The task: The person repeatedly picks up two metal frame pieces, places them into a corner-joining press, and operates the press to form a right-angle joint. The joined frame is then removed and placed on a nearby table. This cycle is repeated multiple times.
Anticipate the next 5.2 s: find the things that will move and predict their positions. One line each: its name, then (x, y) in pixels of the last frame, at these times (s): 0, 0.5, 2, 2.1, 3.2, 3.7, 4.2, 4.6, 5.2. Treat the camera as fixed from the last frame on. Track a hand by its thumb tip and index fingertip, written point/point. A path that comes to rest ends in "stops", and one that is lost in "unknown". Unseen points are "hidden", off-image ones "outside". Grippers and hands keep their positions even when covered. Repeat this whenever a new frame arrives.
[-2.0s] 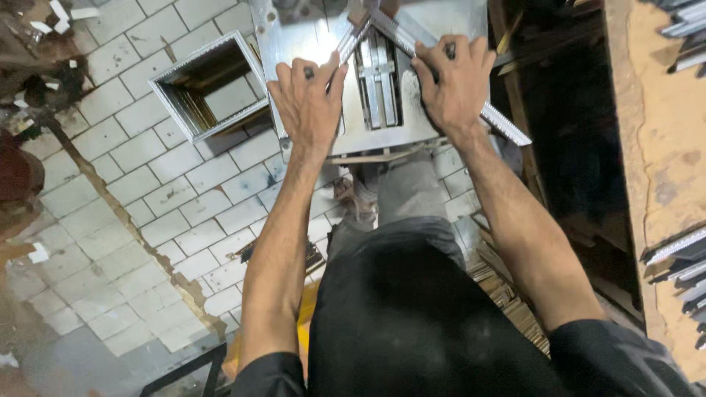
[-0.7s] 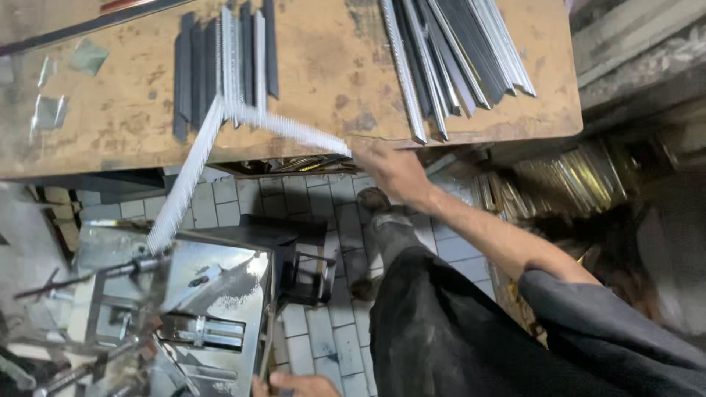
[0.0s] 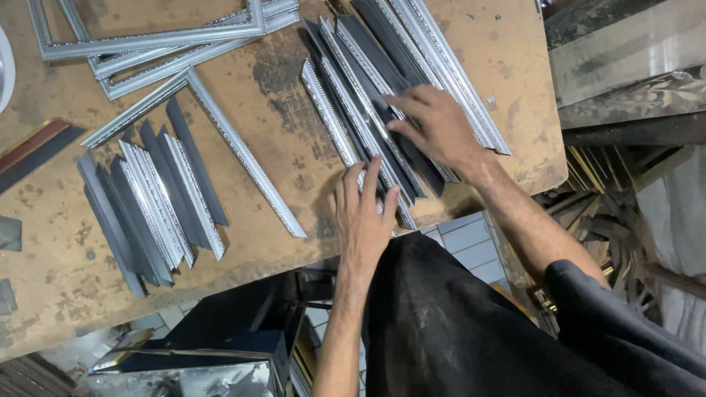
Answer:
bunch of long moulding strips: (381, 105) (369, 89) (337, 121) (329, 122) (328, 122) (416, 102) (351, 107) (327, 123) (317, 119)
clear plastic tape: hidden hidden (336, 148) (320, 152) (393, 122) (426, 108) (371, 139) (336, 148) (300, 175)
left hand: (396, 190)/(376, 159) (395, 171)/(372, 137) (347, 154)/(320, 129) (329, 155)/(299, 139) (345, 139)/(336, 144) (230, 156)/(216, 167) (398, 179)/(342, 110) (374, 161)/(357, 113) (368, 119)/(337, 99)
right hand: (393, 120)/(386, 92) (376, 129)/(364, 114) (341, 137)/(344, 125) (341, 145)/(345, 102) (360, 158)/(359, 123) (426, 127)/(435, 135) (378, 155)/(378, 153) (359, 160)/(364, 157) (333, 243)/(332, 222)

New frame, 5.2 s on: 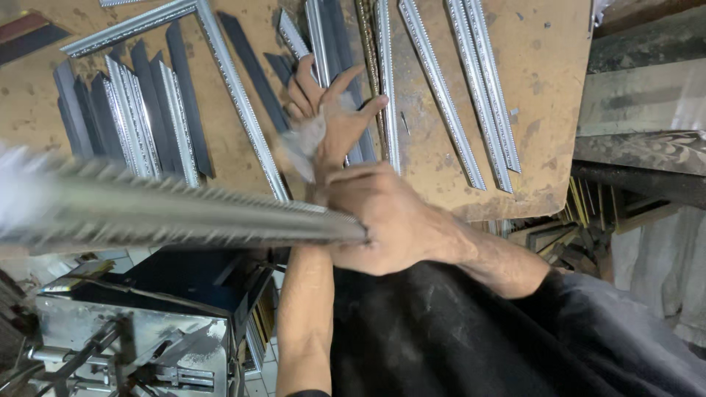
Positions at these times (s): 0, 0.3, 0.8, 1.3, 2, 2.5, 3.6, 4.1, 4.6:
bunch of long moulding strips: (336, 88) (338, 100) (344, 100) (338, 92) (342, 107) (417, 96) stops
clear plastic tape: (303, 143) (298, 91) (303, 106) (282, 124) (263, 140) (374, 120) hidden hidden hidden
small strip of V-nails: hidden hidden hidden hidden hidden hidden hidden (203, 206) (222, 374)
left hand: (389, 101)/(360, 71) (339, 84)/(352, 62) (341, 93)/(345, 55) (360, 96)/(363, 59) (300, 159)/(265, 128) (382, 201)/(338, 145) (393, 139)/(347, 108) (241, 289)/(209, 294) (237, 360)/(212, 364)
right hand: (325, 229)/(329, 206) (395, 116)/(412, 79) (369, 165)/(365, 85) (333, 126)/(332, 123) (332, 140)/(337, 90) (386, 123)/(374, 126) unknown

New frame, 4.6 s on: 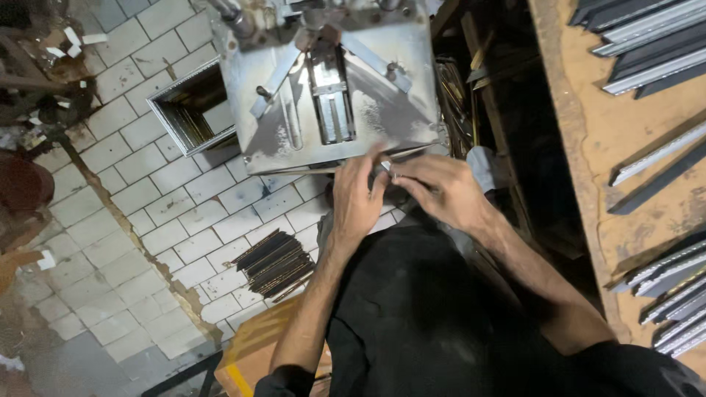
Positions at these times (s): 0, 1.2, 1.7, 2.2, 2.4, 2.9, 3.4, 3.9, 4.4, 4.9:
long silver moulding strip: (660, 180) (660, 180) (660, 180) (660, 180) (660, 180) outside outside (419, 124) (413, 104) (430, 111)
short silver moulding strip: hidden hidden hidden (672, 79) (672, 79) (644, 71) (526, 78) (301, 88) (314, 80) (317, 81)
left hand: (386, 174)/(376, 148) (351, 133)/(348, 127) (352, 129)/(340, 104) (353, 146)/(343, 136) (460, 152)/(463, 139) (614, 89)/(622, 79) (474, 130)/(467, 108) (300, 125)/(289, 114) (315, 104)/(306, 89) (319, 93)/(310, 81)
right hand: (403, 179)/(402, 164) (350, 104)/(347, 87) (341, 103)/(340, 81) (609, 194)/(629, 190) (620, 201)/(681, 204) (657, 249)/(664, 239) (677, 188)/(693, 169) (414, 131)/(412, 111) (387, 94)/(382, 77) (383, 88)/(389, 77)

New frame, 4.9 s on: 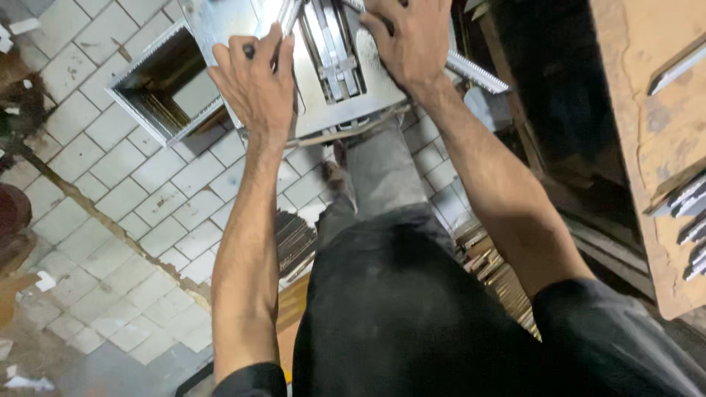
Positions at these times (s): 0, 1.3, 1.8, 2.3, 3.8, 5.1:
L-shaped silver frame half: (682, 66) (682, 66) (660, 57) hidden (392, 156) (356, 199)
long silver moulding strip: (425, 42) (385, 148) (388, 156) (264, 156) (260, 89) (265, 89)
short silver moulding strip: (285, 24) hidden (350, 245) (299, 293) (279, 213) (192, 175)
left hand: (290, 40)/(276, 27) (319, 154)/(321, 136) (338, 169)/(334, 148) (257, 199)/(221, 181) (293, 41)/(250, 16) (228, 221)/(235, 215)
right hand: (366, 22)/(370, 7) (425, 155)/(424, 117) outside unknown

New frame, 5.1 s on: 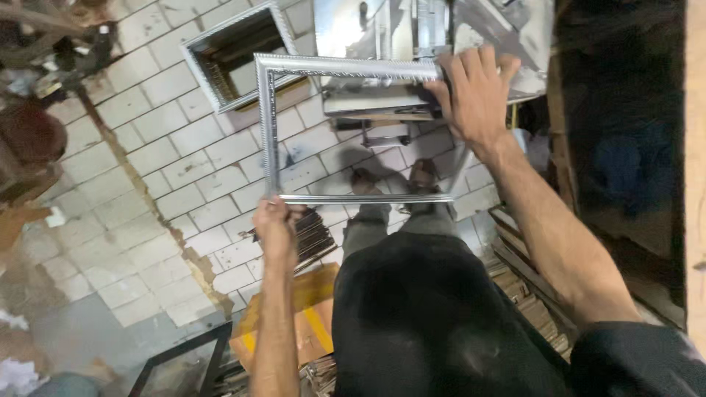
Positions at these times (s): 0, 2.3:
L-shaped silver frame half: (408, 198) (411, 169)
short silver moulding strip: (268, 132) (343, 177)
left hand: (278, 190)/(284, 187) (392, 0)/outside
right hand: (421, 82)/(437, 64) (434, 8)/(446, 15)

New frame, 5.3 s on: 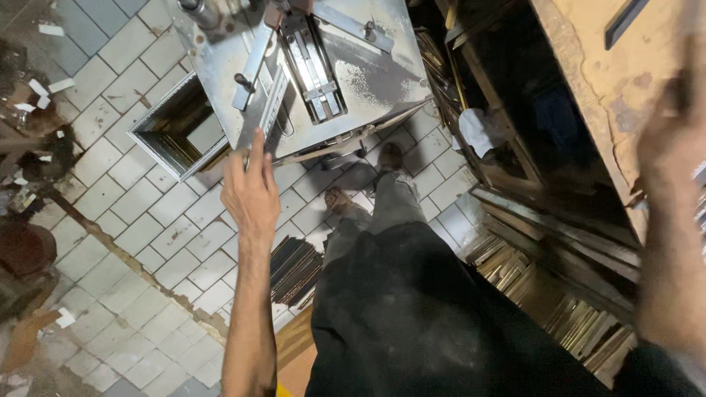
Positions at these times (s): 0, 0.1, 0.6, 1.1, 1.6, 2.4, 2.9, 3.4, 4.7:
short silver moulding strip: (268, 110) (281, 100) (281, 69) (287, 66) (291, 69) (282, 102) outside outside hidden
long silver moulding strip: hidden (501, 90) (384, 63) (388, 66) (389, 68) (389, 89) (689, 9) (655, 31) hidden
short silver moulding strip: hidden hidden hidden hidden hidden (636, 4) (636, 4) (541, 37) (275, 53)
long silver moulding strip: hidden hidden hidden hidden hidden hidden (698, 122) (677, 112) (379, 62)
left hand: (276, 161)/(266, 136) (275, 142)/(268, 119) (285, 83)/(270, 71) (286, 81)/(273, 68) (288, 75)/(276, 63) (299, 123)/(285, 117) (561, 90)/(569, 68) (504, 64)/(497, 57) (277, 81)/(266, 67)
right hand: (588, 95)/(596, 67) (511, 111)/(497, 83) (354, 58)/(347, 41) (357, 57)/(346, 40) (355, 55)/(358, 47) (417, 118)/(407, 82) (652, 75)/(672, 60) (696, 124)/(702, 118) (351, 58)/(337, 39)

